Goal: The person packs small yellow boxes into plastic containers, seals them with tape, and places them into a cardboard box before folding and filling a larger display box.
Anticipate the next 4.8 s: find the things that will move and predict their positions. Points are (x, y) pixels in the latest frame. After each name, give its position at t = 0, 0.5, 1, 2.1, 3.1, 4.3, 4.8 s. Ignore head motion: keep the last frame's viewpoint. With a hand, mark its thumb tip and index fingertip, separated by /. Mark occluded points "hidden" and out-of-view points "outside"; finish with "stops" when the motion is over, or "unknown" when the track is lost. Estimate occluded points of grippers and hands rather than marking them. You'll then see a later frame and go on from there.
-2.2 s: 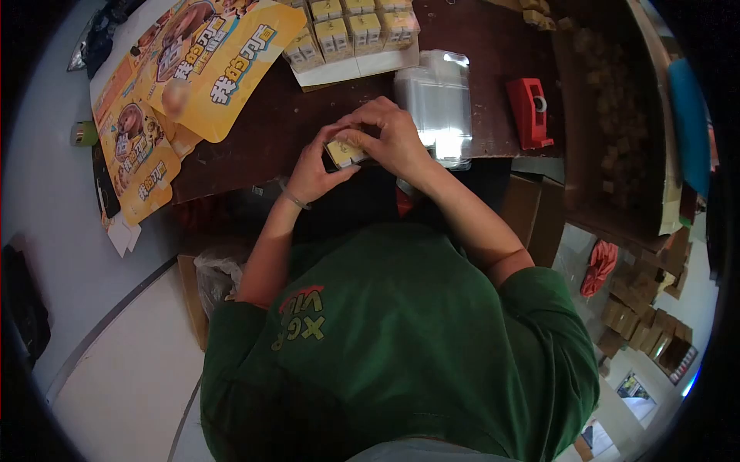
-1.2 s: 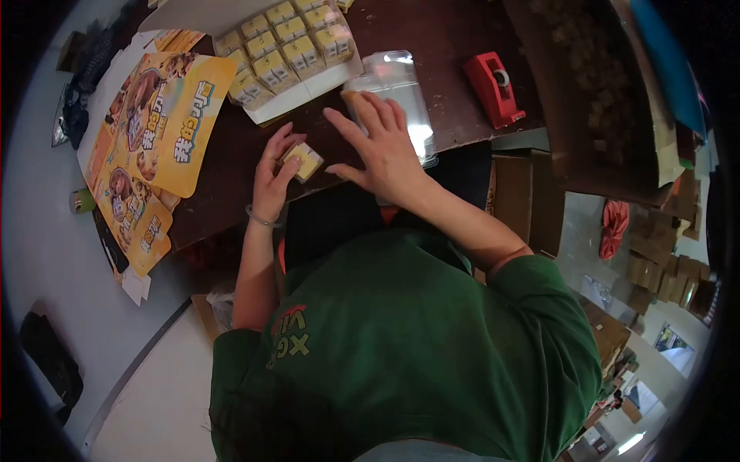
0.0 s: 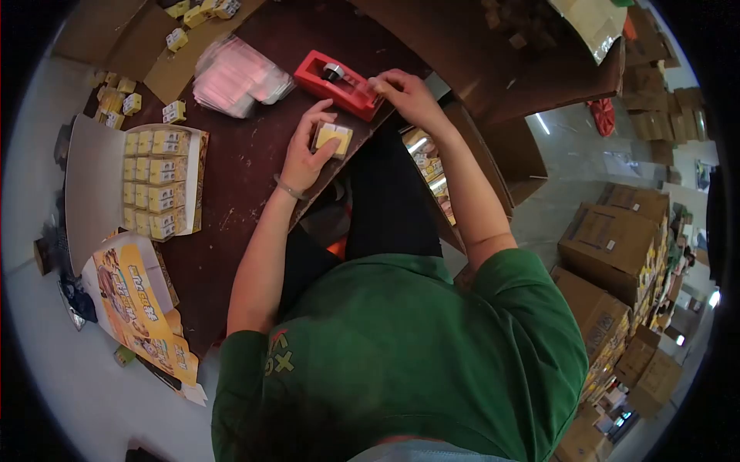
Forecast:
clear plastic container with yellow boxes: (333, 140) (339, 134) (340, 133) (318, 142) (302, 163) (304, 166) (301, 144)
left hand: (337, 141)/(331, 119) (347, 130)/(347, 112) (349, 131)/(348, 112) (330, 147)/(322, 123) (311, 165)/(309, 142) (281, 164)/(288, 139) (314, 143)/(311, 113)
right hand: (376, 82)/(373, 86) (370, 86)/(373, 86) (384, 107)/(381, 110) (366, 144)/(363, 145) (344, 162)/(341, 164) (316, 182)/(331, 147) (369, 103)/(375, 84)

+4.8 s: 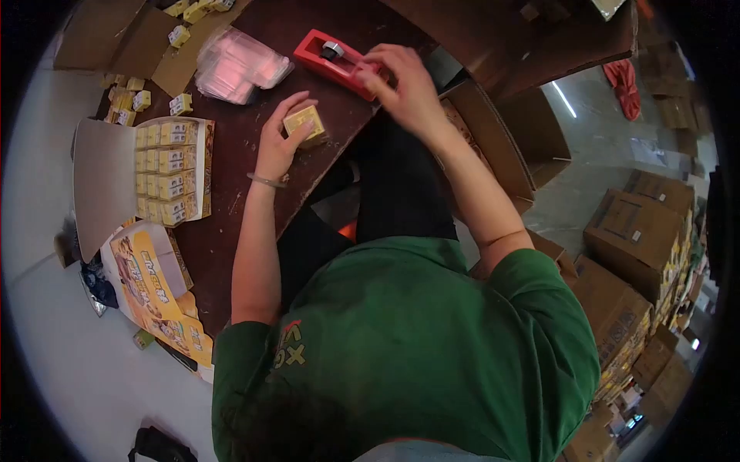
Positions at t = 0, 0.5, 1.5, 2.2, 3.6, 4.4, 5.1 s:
clear plastic container with yellow boxes: (304, 126) (340, 105) (337, 105) (201, 167) (253, 163) (243, 170) (197, 227)
open cardboard display box: (169, 170) (169, 170) (169, 170) (169, 170) (187, 177) (189, 174) (176, 189)
left hand: (311, 124)/(308, 94) (352, 101)/(352, 75) (340, 101)/(340, 82) (211, 217)/(198, 208) (152, 225)/(157, 210) (155, 232)/(155, 218) (177, 251)/(176, 226)
right hand: (362, 78)/(368, 59) (367, 66)/(370, 68) (349, 118)/(361, 96) (193, 197)/(178, 163) (198, 231)/(203, 226) (257, 186)/(226, 154) (220, 219)/(196, 209)

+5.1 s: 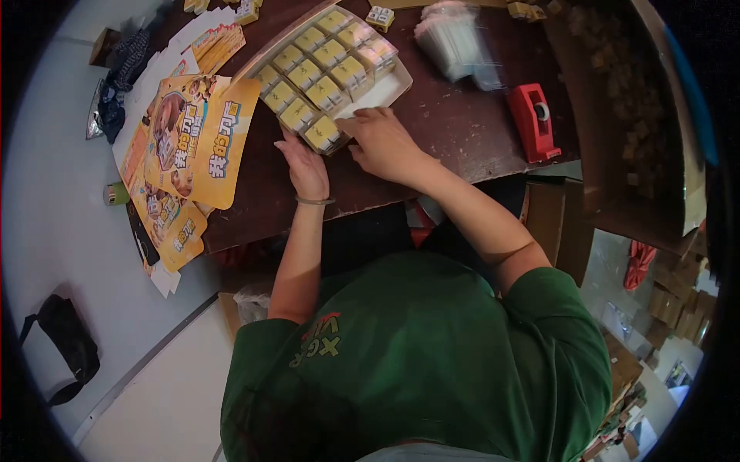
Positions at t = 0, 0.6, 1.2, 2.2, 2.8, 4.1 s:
clear plastic container: hidden (485, 62) (438, 168) (428, 234) (403, 247) (451, 185)
left hand: (278, 138)/(285, 112) (356, 196)/(334, 170) (445, 182)/(451, 125) (426, 217)/(442, 202) (392, 221)/(406, 209) (441, 182)/(427, 142)
right hand: (356, 148)/(340, 118) (474, 44)/(491, 46) (465, 159)/(481, 140) (434, 232)/(433, 226) (409, 237)/(404, 219) (455, 206)/(482, 149)

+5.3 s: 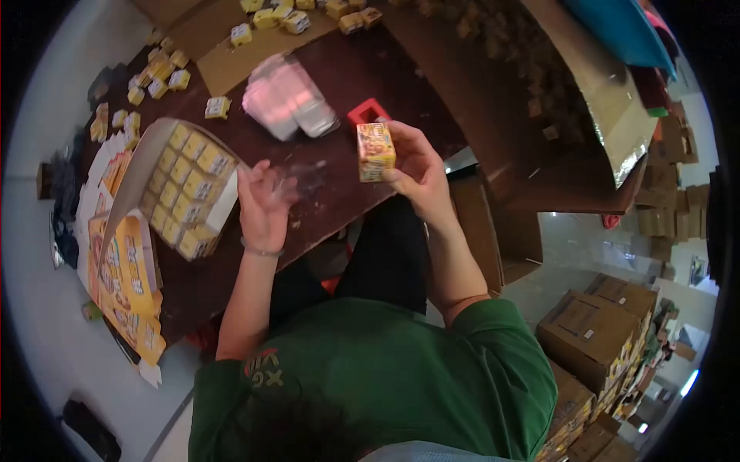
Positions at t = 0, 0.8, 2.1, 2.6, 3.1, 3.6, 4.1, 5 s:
clear plastic container: (297, 182) (266, 236) (278, 269) (288, 218) (285, 222) (283, 229) (284, 228) (276, 233)
yellow printed carton: (375, 151) (290, 222) (289, 287) (286, 210) (285, 216) (283, 225) (283, 225) hidden
small yellow and white box: hidden hidden hidden (293, 19) (309, 180) (292, 192) (306, 203) (277, 230)
left hand: (238, 172)/(266, 165) (220, 237)/(230, 219) (266, 287)/(288, 228) (292, 222)/(271, 197) (291, 231)/(272, 205) (289, 240)/(272, 214) stops
right hand: (379, 177)/(380, 129) (302, 248)/(298, 201) (281, 250)/(263, 241) (283, 27)/(301, 7) (314, 178)/(302, 166) (297, 198)/(284, 175) (309, 218)/(307, 194) (273, 254)/(251, 226)

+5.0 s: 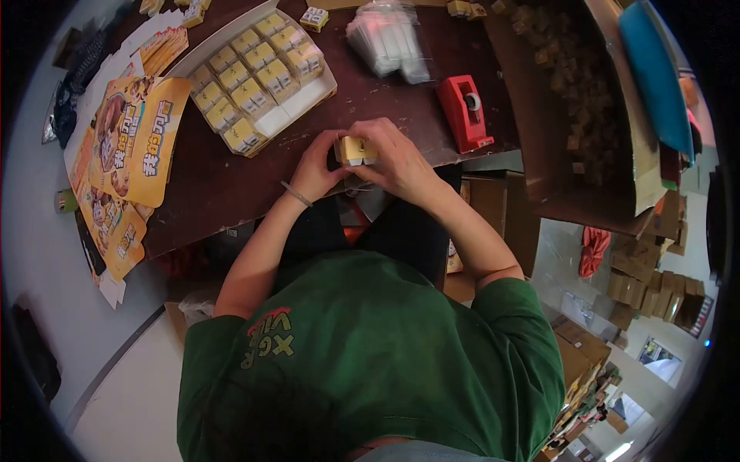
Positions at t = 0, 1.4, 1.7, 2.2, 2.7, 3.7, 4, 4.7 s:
clear plastic container: (355, 152) (346, 143) (352, 151) (353, 163) (399, 143) (454, 139) (454, 140) (435, 150)
small yellow and white box: (357, 150) (340, 140) (345, 149) (353, 163) (389, 153) (454, 137) (454, 137) (429, 145)
left hand: (352, 170)/(347, 137) (351, 141)/(356, 129) (343, 135)/(352, 135) (363, 179)/(357, 142) (412, 141)/(412, 113) (471, 149)/(473, 131) (472, 149)/(476, 131) (438, 126)/(446, 121)
right hand: (356, 170)/(352, 130) (357, 144)/(351, 126) (356, 152)/(354, 137) (351, 150)/(359, 134) (406, 165)/(408, 123) (494, 135)/(494, 135) (472, 152)/(467, 153) (438, 161)/(456, 145)

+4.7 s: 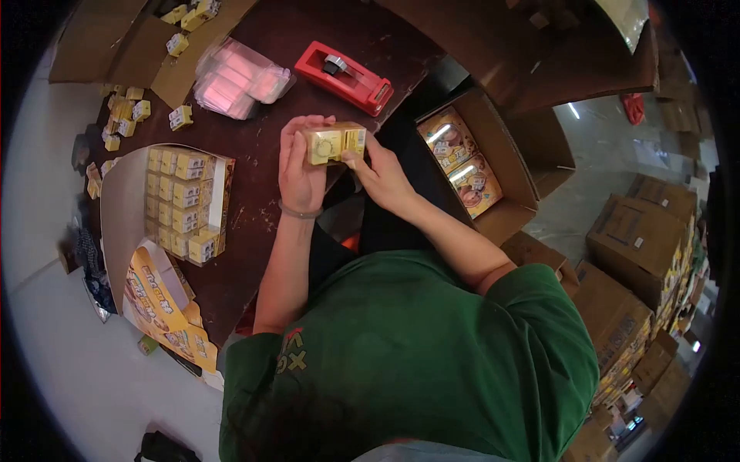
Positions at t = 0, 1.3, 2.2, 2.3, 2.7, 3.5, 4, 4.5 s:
clear plastic container: (334, 144) (337, 121) (196, 220) (196, 226) (202, 226) stops
yellow printed carton: (350, 142) (336, 118) hidden hidden hidden hidden hidden hidden
small yellow and white box: (324, 146) hidden (197, 216) (195, 227) (200, 224) stops
clear plastic container: hidden hidden hidden hidden hidden (270, 214) (304, 227) (328, 250)
left hand: (300, 134)/(308, 118) (338, 112)/(341, 93) (236, 245)/(243, 229) (224, 260)/(223, 251) (219, 262)/(215, 258) (288, 236)/(285, 177) (310, 250)/(319, 211) (329, 250)/(340, 232)
right hand: (338, 157)/(350, 122) (378, 121)/(374, 123) (210, 226)/(179, 214) (207, 228)/(180, 226) (213, 204)/(201, 199) (281, 196)/(262, 167) (311, 246)/(302, 230) (314, 234)/(304, 227)

